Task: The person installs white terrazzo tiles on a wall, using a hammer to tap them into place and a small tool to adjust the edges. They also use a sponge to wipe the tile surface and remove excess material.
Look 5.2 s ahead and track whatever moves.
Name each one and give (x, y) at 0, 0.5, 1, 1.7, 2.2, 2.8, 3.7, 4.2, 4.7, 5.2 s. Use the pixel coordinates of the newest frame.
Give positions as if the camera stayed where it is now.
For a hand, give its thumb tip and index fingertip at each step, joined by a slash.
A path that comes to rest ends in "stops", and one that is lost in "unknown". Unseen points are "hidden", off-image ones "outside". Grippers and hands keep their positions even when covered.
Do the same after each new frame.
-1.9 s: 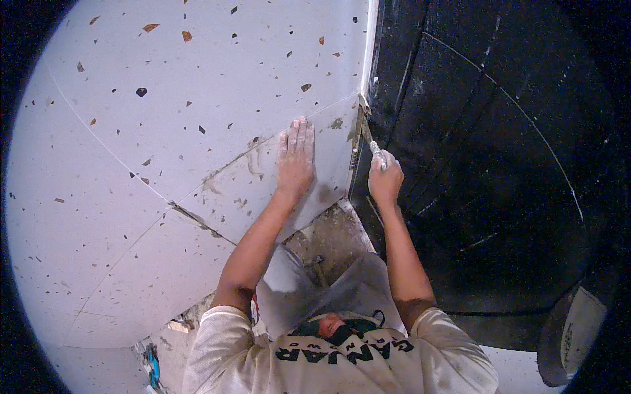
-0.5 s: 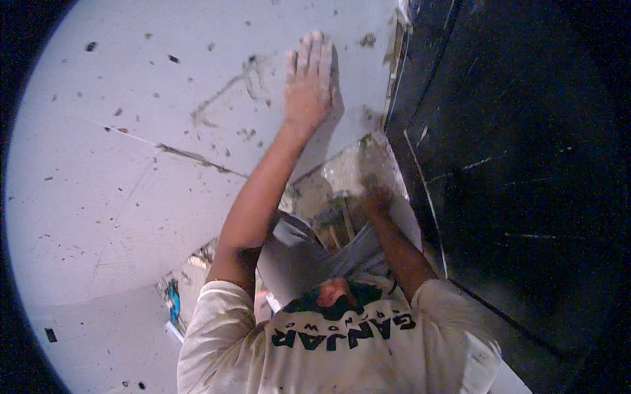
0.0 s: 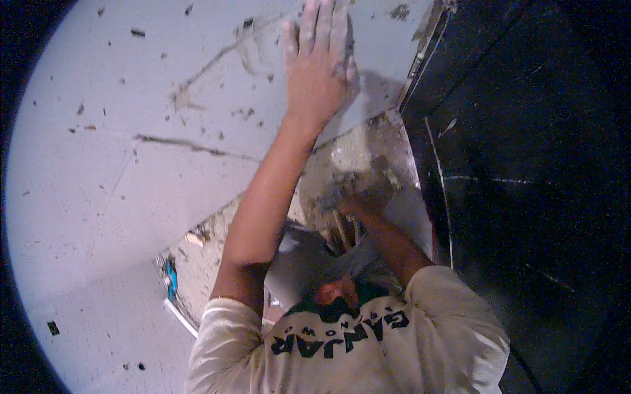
rubber mallet with wooden handle: (335, 209) (330, 201) (467, 94) (447, 25) (418, 61) (365, 150) (309, 176) stops
folded cardboard shim: outside outside outside outside outside outside outside outside (403, 49) (405, 64)
left hand: (353, 59)/(341, 8) (356, 53)/(335, 10) (350, 39)/(328, 6) (343, 42)/(325, 10) (345, 39)/(329, 5) (351, 47)/(339, 6) (378, 61)/(373, 43) (385, 61)/(379, 45) (395, 52)/(386, 26) (403, 69)/(398, 60)
right hand: (338, 194)/(344, 192) (322, 190)/(326, 189) (399, 107)/(402, 109) (392, 51)/(390, 46) (381, 76)/(379, 76) (366, 148)/(375, 143) (445, 5)/(453, 11) outside/(447, 4) (419, 61)/(428, 58) (414, 72)/(421, 70)

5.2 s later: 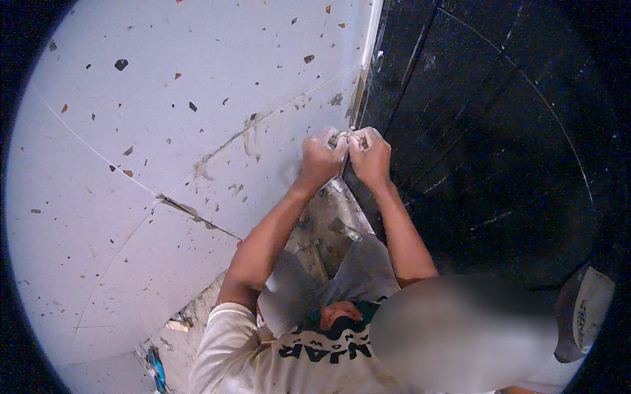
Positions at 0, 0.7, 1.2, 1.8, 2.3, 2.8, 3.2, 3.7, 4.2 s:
right hand: (353, 140)/(357, 137) (360, 152)/(359, 134) (359, 146)/(361, 129) (357, 139)/(360, 130) (365, 133)/(364, 128) (359, 142)/(361, 132) (357, 139)/(358, 135) (374, 135)/(371, 126) (359, 143)/(360, 127)

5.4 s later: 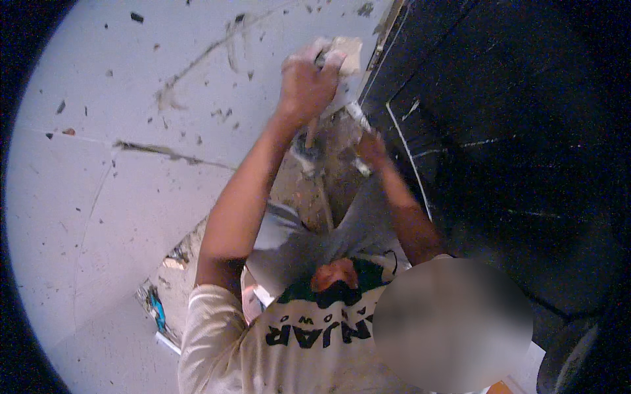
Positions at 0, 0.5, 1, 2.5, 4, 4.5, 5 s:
metal putty knife: (357, 162) (383, 94) (400, 47) (396, 66) (395, 60) (395, 59) (401, 73)
folded cardboard shim: (345, 54) (329, 45) (331, 46) (403, 42) outside (407, 33) (406, 49)
left hand: (342, 56)/(331, 54) (324, 42)/(320, 48) (325, 45)/(321, 51) (398, 41)/(405, 45) (387, 50)/(401, 50) (383, 31)/(396, 38) (396, 47)/(402, 47)
right hand: (355, 133)/(357, 122) (387, 112)/(391, 106) (403, 61)/(406, 60) (413, 57)/(418, 59) (408, 1)/(420, 3) (408, 38)/(418, 40) (404, 65)/(404, 48)

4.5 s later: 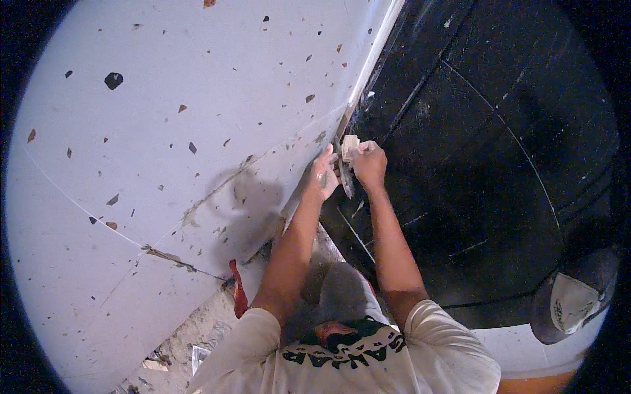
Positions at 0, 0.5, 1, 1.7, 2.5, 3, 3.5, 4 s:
folded cardboard shim: (350, 147) (351, 161) (349, 157) (351, 156) (351, 154) (354, 115) (356, 111) (358, 110)
left hand: (332, 148)/(341, 151) (342, 160)/(347, 158) (340, 155)/(347, 156) (345, 159)/(352, 155) (346, 155)/(352, 154) (346, 158)/(342, 156) stops
right hand: (351, 151)/(359, 151) (351, 175)/(349, 161) (351, 158)/(351, 156) (352, 155)/(359, 145) (351, 153)/(355, 153) (355, 118)/(361, 122) (355, 113)/(359, 115) (355, 112)/(361, 110)

